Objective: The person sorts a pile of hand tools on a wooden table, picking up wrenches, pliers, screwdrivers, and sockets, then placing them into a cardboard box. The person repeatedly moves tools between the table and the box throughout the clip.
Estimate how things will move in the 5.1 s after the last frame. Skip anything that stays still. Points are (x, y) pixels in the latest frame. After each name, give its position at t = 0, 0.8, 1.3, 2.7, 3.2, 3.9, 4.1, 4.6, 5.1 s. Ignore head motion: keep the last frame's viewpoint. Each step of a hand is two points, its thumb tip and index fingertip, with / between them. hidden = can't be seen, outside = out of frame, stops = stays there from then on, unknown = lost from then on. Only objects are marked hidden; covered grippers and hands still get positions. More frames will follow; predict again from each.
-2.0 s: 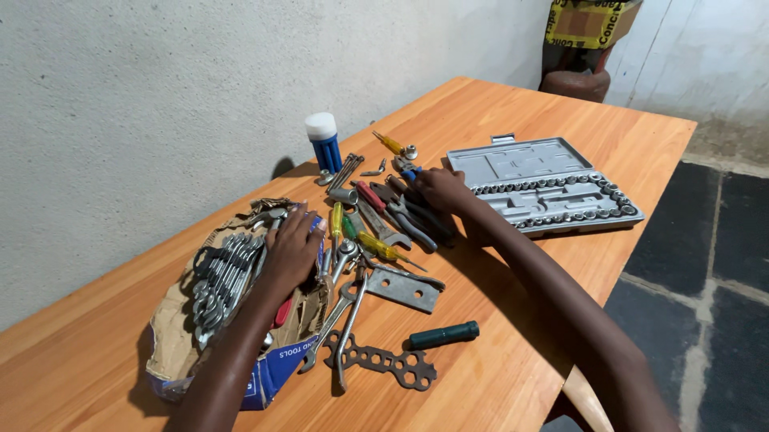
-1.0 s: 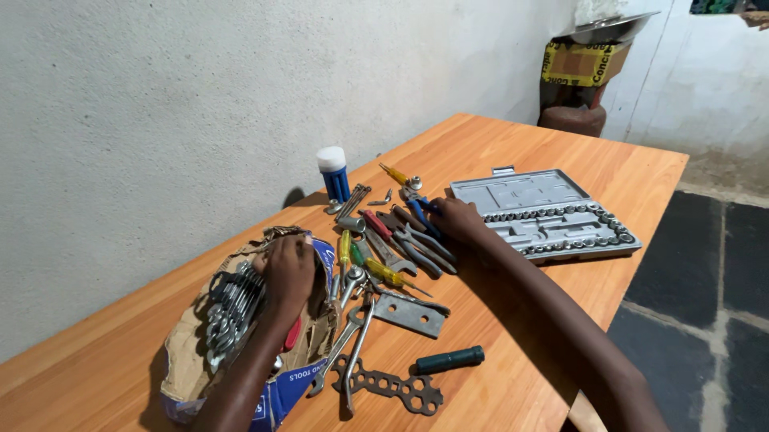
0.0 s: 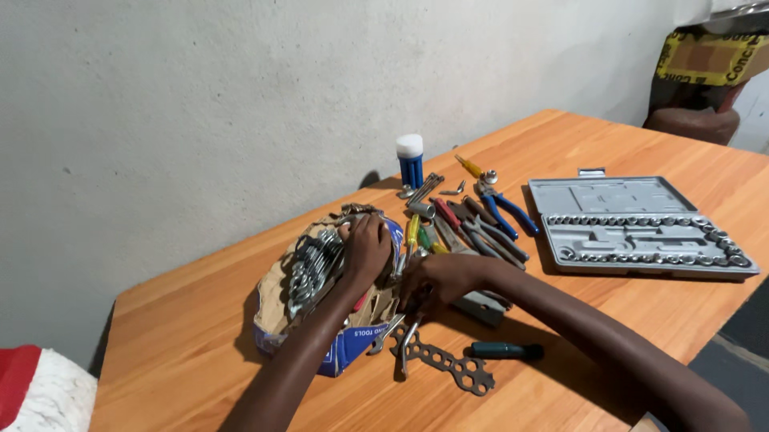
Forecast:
long offset ring spanner: (408, 334) (422, 229) (352, 203) hidden hidden hidden hidden hidden hidden
shiny ring spanner: hidden hidden hidden (427, 233) (424, 226) (359, 284) stops
left hand: (385, 230)/(382, 227) (416, 241)/(411, 233) (329, 218)/(324, 230) (413, 249)/(417, 255) (417, 257)/(421, 249) (355, 272)/(350, 269) (362, 266)/(350, 268) (341, 242)/(334, 247) (334, 250)/(338, 238)
right hand: (424, 326)/(406, 312) (451, 224)/(449, 214) (430, 227)/(430, 216) (437, 242)/(439, 236) (428, 223)/(433, 225) (442, 219)/(443, 210) (442, 229)/(438, 211) (448, 236)/(450, 221) (442, 246)/(433, 244)

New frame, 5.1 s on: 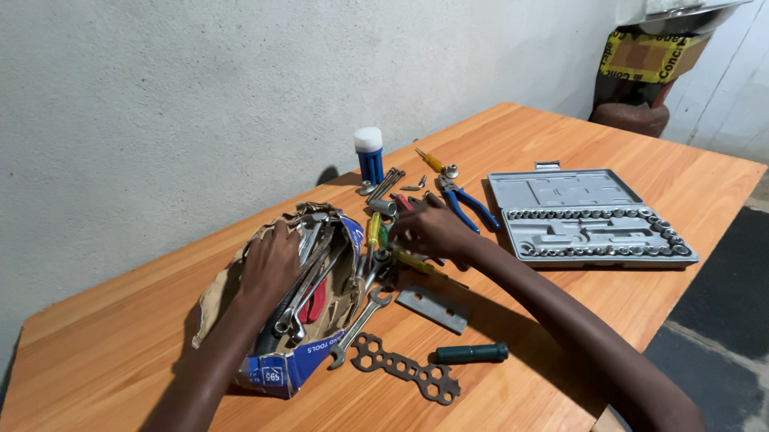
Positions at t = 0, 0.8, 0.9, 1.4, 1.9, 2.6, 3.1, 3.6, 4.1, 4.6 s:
slim open-ended wrench: (359, 325) (353, 333) (357, 318) (377, 237) (326, 231) hidden hidden hidden hidden hidden
large open-ended wrench: (427, 239) (427, 239) (427, 239) (427, 239) (427, 239) (427, 239) (422, 226) (426, 213) (383, 213) (346, 217)
left hand: (288, 251)/(292, 237) (276, 224)/(275, 228) (280, 224)/(277, 227) (375, 246)/(378, 245) (321, 267)/(318, 254) (340, 245)/(333, 245) (347, 253)/(341, 250) (350, 251)/(347, 249) (336, 222)/(344, 255) (359, 254)/(358, 253)
right hand: (401, 243)/(392, 241) (382, 330)/(373, 301) (382, 302)/(380, 281) (391, 229)/(387, 202) (428, 222)/(428, 213) (413, 248)/(434, 246) (410, 237)/(433, 241) (426, 200)/(417, 212) (377, 223)/(380, 233) (358, 245)/(357, 244)

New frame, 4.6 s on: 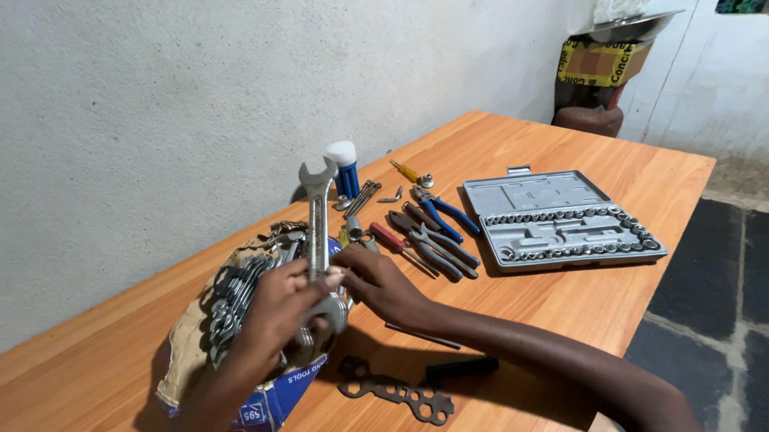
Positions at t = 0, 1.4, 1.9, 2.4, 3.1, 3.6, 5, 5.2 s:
large open-ended wrench: (318, 244) (304, 309) stops
yellow screwdriver with dark markings: (411, 290) (411, 290) (413, 304) (378, 248) (369, 257) (379, 247) (268, 273) (283, 291)
left hand: (336, 278)/(336, 276) (294, 302)/(283, 304) (334, 271)/(328, 266) (371, 288)/(357, 299) (353, 303)/(349, 291) (366, 292)/(350, 290) (248, 299)/(245, 312) (261, 319)/(262, 317)
right hand: (334, 270)/(334, 268) (377, 242)/(381, 232) (386, 301)/(413, 298) (360, 240)/(377, 256) (374, 256)/(347, 221) (378, 245)/(367, 221) (386, 226)/(390, 222) (387, 247)/(393, 240)

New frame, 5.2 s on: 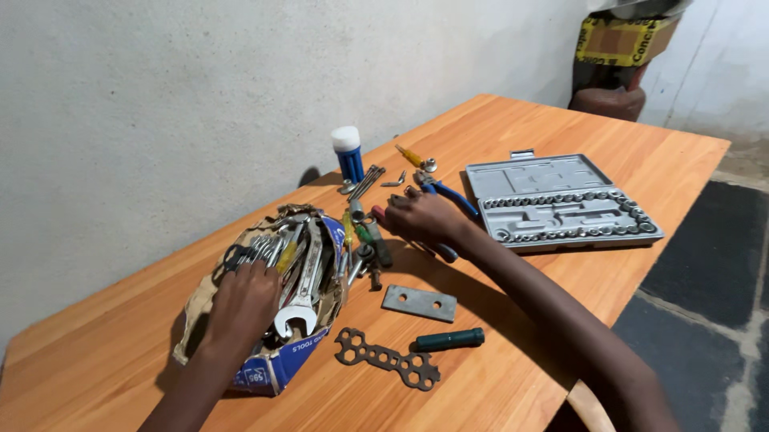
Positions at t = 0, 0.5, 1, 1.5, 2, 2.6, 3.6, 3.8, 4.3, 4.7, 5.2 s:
yellow-handled screwdriver: (348, 229) (348, 229) (348, 229) (348, 229) (348, 226) (347, 222) (292, 204) (279, 243) hidden hidden hidden
red-handled screwdriver: (380, 215) (380, 215) (380, 215) (380, 215) (380, 215) (380, 215) (380, 215) (380, 215) (380, 215) (386, 209) (381, 187)
left hand: (265, 284)/(266, 283) (552, 394)/(569, 375) outside outside (557, 412)/(585, 406) (474, 329)/(469, 310) (268, 254)/(271, 248) (257, 267)/(251, 277) (297, 216)/(290, 223) (335, 204)/(327, 201) (325, 204)/(320, 208)
right hand: (385, 219)/(391, 213) (403, 221)/(396, 200) (392, 214)/(398, 210) (357, 218)/(358, 212) (340, 228)/(341, 218) (356, 226)/(352, 217) (301, 179)/(303, 178) (336, 174)/(335, 168) (365, 188)/(368, 187) (379, 206)/(393, 210) (383, 199)/(388, 202)

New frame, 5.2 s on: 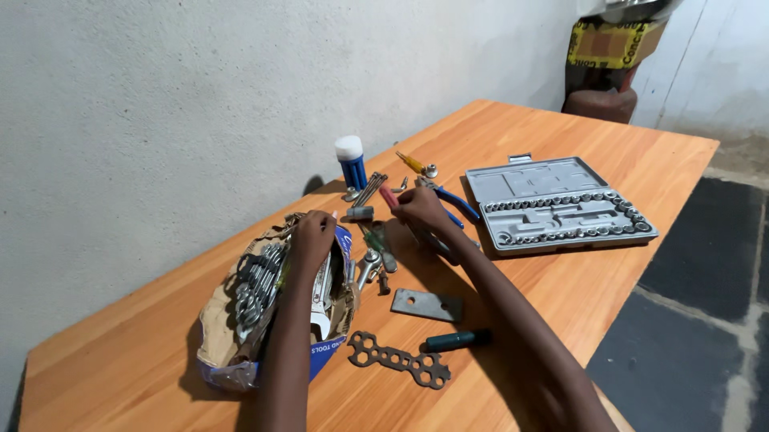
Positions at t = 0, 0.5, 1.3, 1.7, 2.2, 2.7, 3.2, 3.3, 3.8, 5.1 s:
red-handled screwdriver: (389, 198) (302, 199) (301, 244) stops
rusty tubular spanner: (419, 205) (419, 205) (419, 205) (419, 205) (419, 205) (419, 205) (419, 205) (419, 205) (427, 201) (362, 205)
left hand: (334, 216)/(328, 220) (216, 189)/(238, 191) (270, 226)/(273, 231) (275, 227)/(275, 228) (278, 228)/(275, 230) (279, 230)/(275, 230) (284, 238)/(282, 236) (284, 240)/(282, 237) (294, 234)/(288, 231) (286, 238)/(283, 235)
right hand: (390, 209)/(395, 212) (300, 215)/(306, 192) (371, 217)/(376, 210) (408, 222)/(403, 209) (419, 209)/(421, 203) (429, 200)/(435, 197) (430, 214)/(432, 206) (431, 213)/(432, 204) (434, 214)/(429, 201) (377, 171)/(382, 169)

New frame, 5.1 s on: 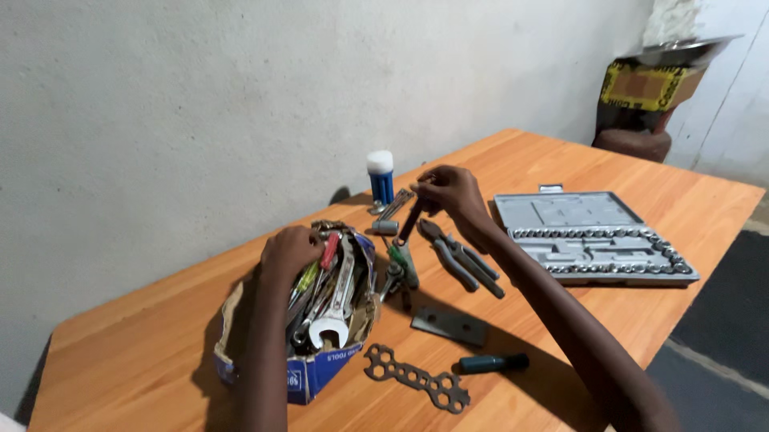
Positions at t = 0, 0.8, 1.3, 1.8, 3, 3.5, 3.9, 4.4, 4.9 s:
rusty tubular spanner: (411, 220) (356, 287) hidden hidden hidden hidden hidden hidden hidden
flat single-ended wrench: (469, 263) (469, 263) (469, 263) (482, 283) hidden (477, 261) (478, 258) (480, 257) (462, 194)
left hand: (318, 247)/(315, 243) (319, 246)/(315, 244) (322, 242)/(315, 244) (319, 241)/(313, 244) (320, 246)/(316, 244) (319, 246)/(317, 243) (318, 251)/(316, 248) (315, 238)/(310, 239) (408, 267)/(388, 274)
right hand: (415, 190)/(419, 188) (352, 247)/(363, 247) (431, 228)/(444, 225) (454, 256)/(445, 244) (468, 255)/(465, 236) (499, 277)/(487, 261) (502, 277)/(508, 273) (479, 263)/(489, 242) (462, 215)/(466, 212)

